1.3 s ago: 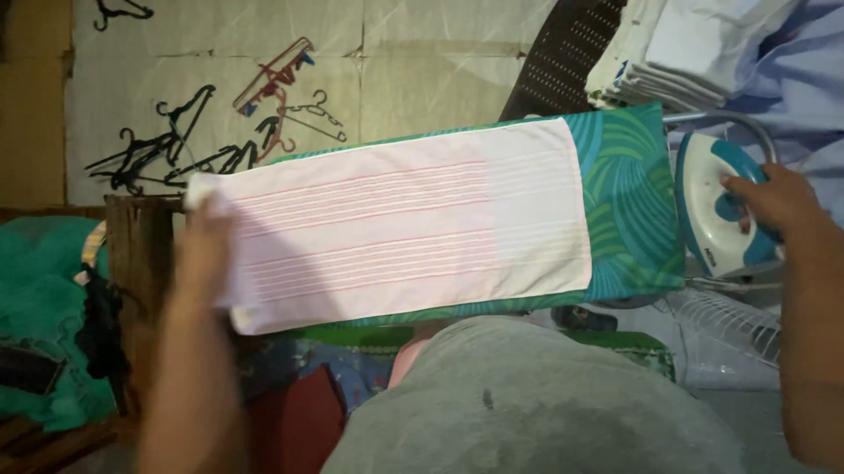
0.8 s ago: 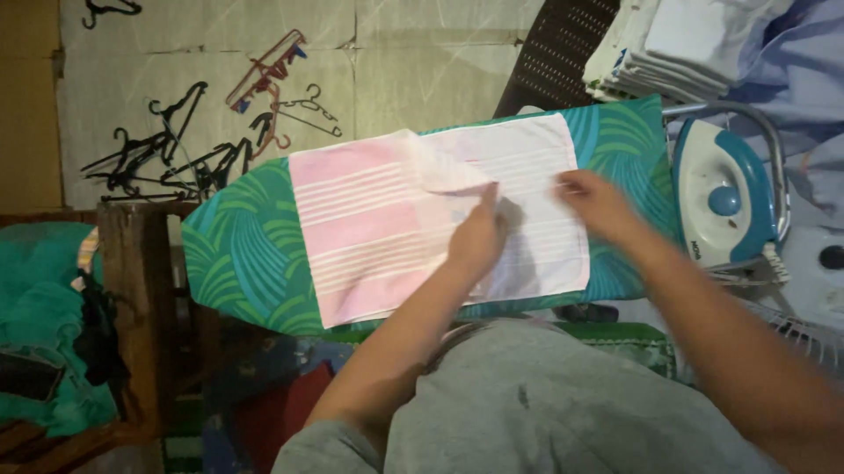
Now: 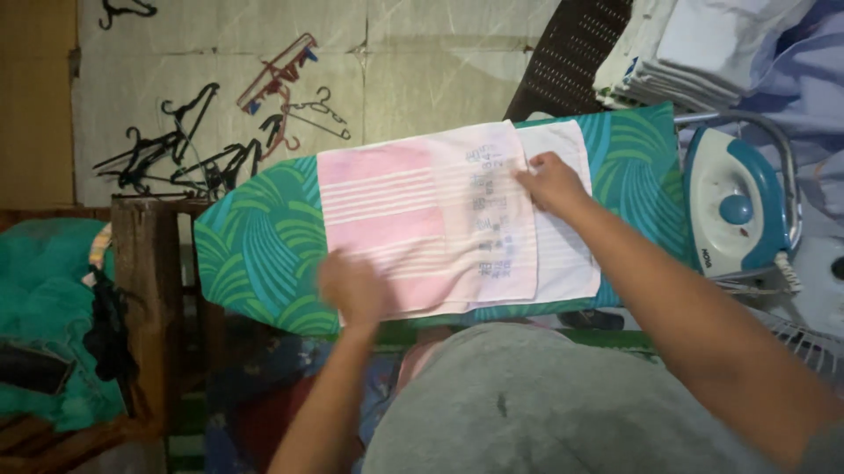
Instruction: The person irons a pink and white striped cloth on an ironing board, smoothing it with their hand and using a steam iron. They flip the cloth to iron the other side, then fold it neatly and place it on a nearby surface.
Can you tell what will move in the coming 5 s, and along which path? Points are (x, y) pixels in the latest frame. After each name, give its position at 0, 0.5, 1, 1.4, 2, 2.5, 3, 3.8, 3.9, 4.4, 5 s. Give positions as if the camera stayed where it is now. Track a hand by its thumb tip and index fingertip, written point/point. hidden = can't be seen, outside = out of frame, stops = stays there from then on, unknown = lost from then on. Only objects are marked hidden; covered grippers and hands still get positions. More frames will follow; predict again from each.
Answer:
pink and white striped cloth: (448, 220) (441, 218) (472, 211) (483, 215) (477, 224) (468, 225) (457, 228) (519, 199) (512, 195) (460, 203) (486, 199)
left hand: (363, 260)/(348, 249) (331, 240)/(326, 236) (335, 233)/(341, 232) (358, 234)/(355, 234) (361, 225)/(357, 226) (349, 224)/(345, 227) (335, 224)/(336, 226) (412, 236)/(411, 212) (403, 227)/(403, 207) (328, 187)/(327, 172) (495, 118)/(490, 97)
right hand: (515, 174)/(534, 168) (481, 171)/(486, 165) (584, 165)/(592, 161) (609, 169)/(618, 160) (577, 140)/(591, 150) (566, 147)/(591, 137) (563, 253)/(588, 247) (409, 315)/(431, 301) (402, 326)/(425, 312) (434, 306)/(409, 295) (569, 240)/(554, 225)

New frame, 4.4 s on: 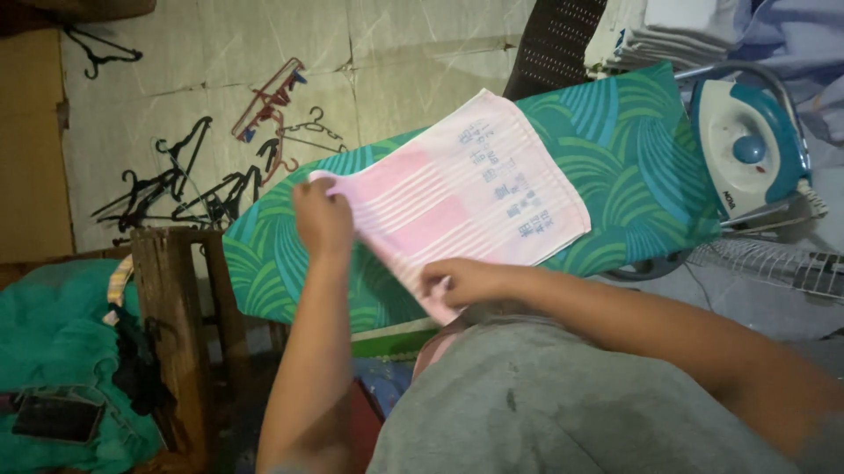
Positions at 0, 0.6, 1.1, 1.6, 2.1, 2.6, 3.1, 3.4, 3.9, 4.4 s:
pink and white striped cloth: (462, 200) (485, 195) (482, 198) (484, 190) (485, 232) (461, 216) (461, 207) (492, 187) (651, 29) outside
left hand: (333, 199)/(329, 185) (485, 117)/(478, 98) (494, 114)/(484, 105) (459, 249)/(468, 233) (444, 304)/(459, 281) (407, 229)/(401, 223) (414, 212)/(390, 208) (445, 179)/(434, 187) (574, 43)/(551, 21) (524, 148)/(524, 126)
right hand: (448, 303)/(422, 295) (571, 225)/(555, 213) (569, 229)/(555, 217) (550, 225)/(562, 210) (560, 270)/(554, 245) (514, 209)/(513, 200) (499, 193)/(532, 178) (527, 184)/(530, 171) (670, 31)/(675, 16) (673, 13)/(678, 20)

